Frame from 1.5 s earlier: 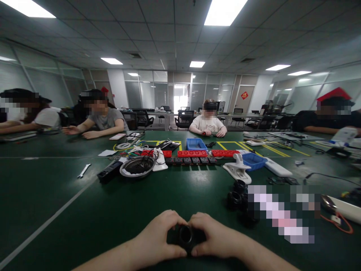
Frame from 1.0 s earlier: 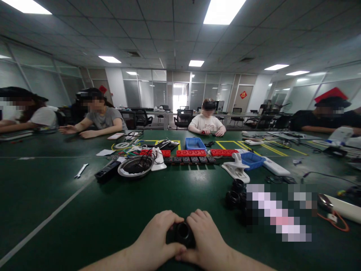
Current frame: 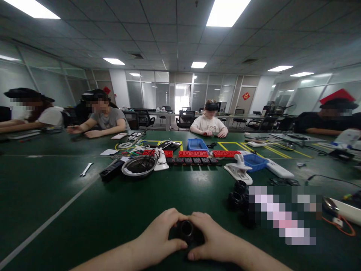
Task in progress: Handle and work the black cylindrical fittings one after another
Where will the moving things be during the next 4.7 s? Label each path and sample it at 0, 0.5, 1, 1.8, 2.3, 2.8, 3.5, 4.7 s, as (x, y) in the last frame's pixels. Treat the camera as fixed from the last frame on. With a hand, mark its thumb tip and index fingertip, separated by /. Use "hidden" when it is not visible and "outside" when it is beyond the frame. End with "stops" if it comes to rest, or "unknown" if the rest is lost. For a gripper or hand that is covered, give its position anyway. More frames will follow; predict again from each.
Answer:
black cylindrical pipe fitting: (187, 232) (185, 228) (187, 237) (189, 241) (188, 237) (187, 233) (186, 234) (188, 238)
left hand: (182, 246)/(190, 225) (183, 241)/(186, 223) (183, 258)/(192, 229) (186, 264)/(193, 233) (187, 253)/(192, 227) (184, 249)/(187, 227) (183, 250)/(185, 228) (184, 258)/(190, 233)
right hand: (190, 264)/(181, 224) (182, 247)/(191, 229) (191, 261)/(192, 242) (194, 260)/(192, 242) (187, 269)/(187, 233) (181, 266)/(191, 233) (182, 259)/(191, 233) (194, 262)/(191, 239)

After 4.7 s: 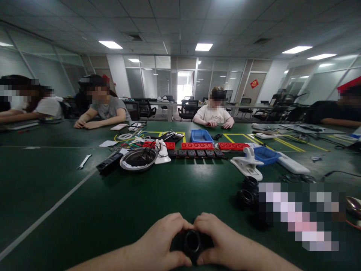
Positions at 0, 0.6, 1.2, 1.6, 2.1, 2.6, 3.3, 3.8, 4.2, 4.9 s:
black cylindrical pipe fitting: (192, 243) (192, 245) (191, 238) (190, 238) (190, 240) (190, 237) (190, 242) (191, 241) (190, 232) (191, 235)
left hand: (187, 267)/(195, 238) (186, 267)/(196, 237) (192, 264)/(193, 224) (185, 261)/(198, 231) (185, 260)/(193, 231) (185, 255)/(189, 232) (187, 267)/(190, 235) (188, 262)/(195, 233) (189, 250)/(188, 227) (190, 256)/(188, 231)
right hand: (198, 270)/(195, 243) outside/(193, 244) outside/(188, 227) (199, 261)/(190, 240) outside/(185, 232) (184, 270)/(193, 237) (191, 270)/(196, 242) (202, 266)/(193, 242) (185, 255)/(195, 234) (187, 259)/(197, 238)

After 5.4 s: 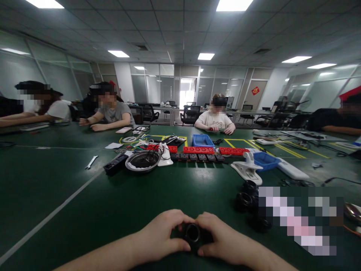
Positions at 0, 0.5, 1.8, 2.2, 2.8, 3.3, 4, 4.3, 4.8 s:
left hand: (187, 252)/(197, 226) (190, 251)/(190, 229) (187, 257)/(196, 233) (188, 250)/(192, 230) (188, 250)/(191, 231) (188, 257)/(195, 236) (188, 258)/(197, 234) (187, 249)/(190, 229) (188, 252)/(197, 230)
right hand: (201, 261)/(191, 236) (185, 266)/(193, 230) (196, 266)/(194, 239) (189, 270)/(189, 231) outside/(192, 233) (194, 267)/(196, 240) (199, 266)/(193, 239) (185, 264)/(193, 230) (201, 263)/(194, 238)

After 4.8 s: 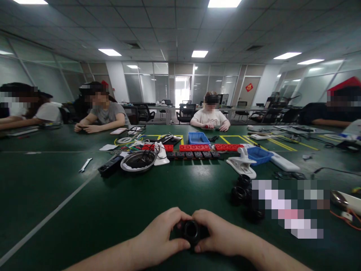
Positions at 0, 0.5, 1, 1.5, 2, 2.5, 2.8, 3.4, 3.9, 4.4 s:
right hand: (198, 257)/(191, 234) (191, 265)/(184, 227) (185, 256)/(192, 230) (197, 256)/(190, 233) (187, 262)/(185, 224) (187, 250)/(194, 229) (189, 259)/(184, 222) (184, 251)/(193, 229) (190, 264)/(194, 234) (199, 262)/(189, 236)

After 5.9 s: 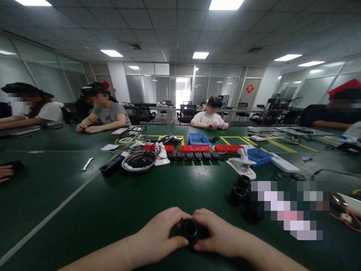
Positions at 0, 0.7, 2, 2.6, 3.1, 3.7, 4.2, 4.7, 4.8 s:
left hand: (184, 243)/(194, 223) (185, 245)/(194, 225) (184, 238)/(187, 221) (185, 243)/(188, 225) (184, 243)/(191, 224) (186, 245)/(190, 223) (187, 243)/(190, 223) (185, 251)/(196, 225) (186, 253)/(194, 227)
right hand: (197, 254)/(188, 232) (198, 256)/(190, 234) (187, 248)/(194, 228) (193, 254)/(192, 230) (196, 252)/(190, 232) (191, 260)/(184, 218) (187, 255)/(193, 229) (197, 254)/(192, 235) (195, 259)/(192, 233)

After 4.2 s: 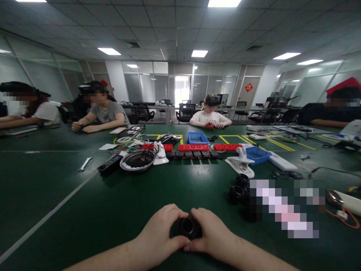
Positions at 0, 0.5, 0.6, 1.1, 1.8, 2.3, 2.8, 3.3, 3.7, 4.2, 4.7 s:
black cylindrical pipe fitting: (187, 228) (187, 233) (187, 234) (186, 229) (186, 229) (186, 226) (187, 226) (186, 228) (187, 226) (187, 238) (188, 235)
left hand: (185, 242)/(189, 222) (183, 249)/(194, 224) (184, 252)/(192, 225) (182, 244)/(190, 221) (183, 247)/(190, 222) (185, 244)/(185, 219) (187, 244)/(184, 220) (184, 248)/(187, 221) (185, 242)/(184, 220) (186, 259)/(188, 230) (183, 249)/(194, 224)
right hand: (185, 254)/(192, 228) (195, 253)/(191, 233) (193, 257)/(191, 232) (193, 256)/(185, 228) (192, 256)/(185, 231) (181, 253)/(188, 226) (186, 253)/(191, 229) (192, 253)/(190, 233) (181, 252)/(187, 224) (188, 263)/(191, 236) (195, 257)/(185, 233)

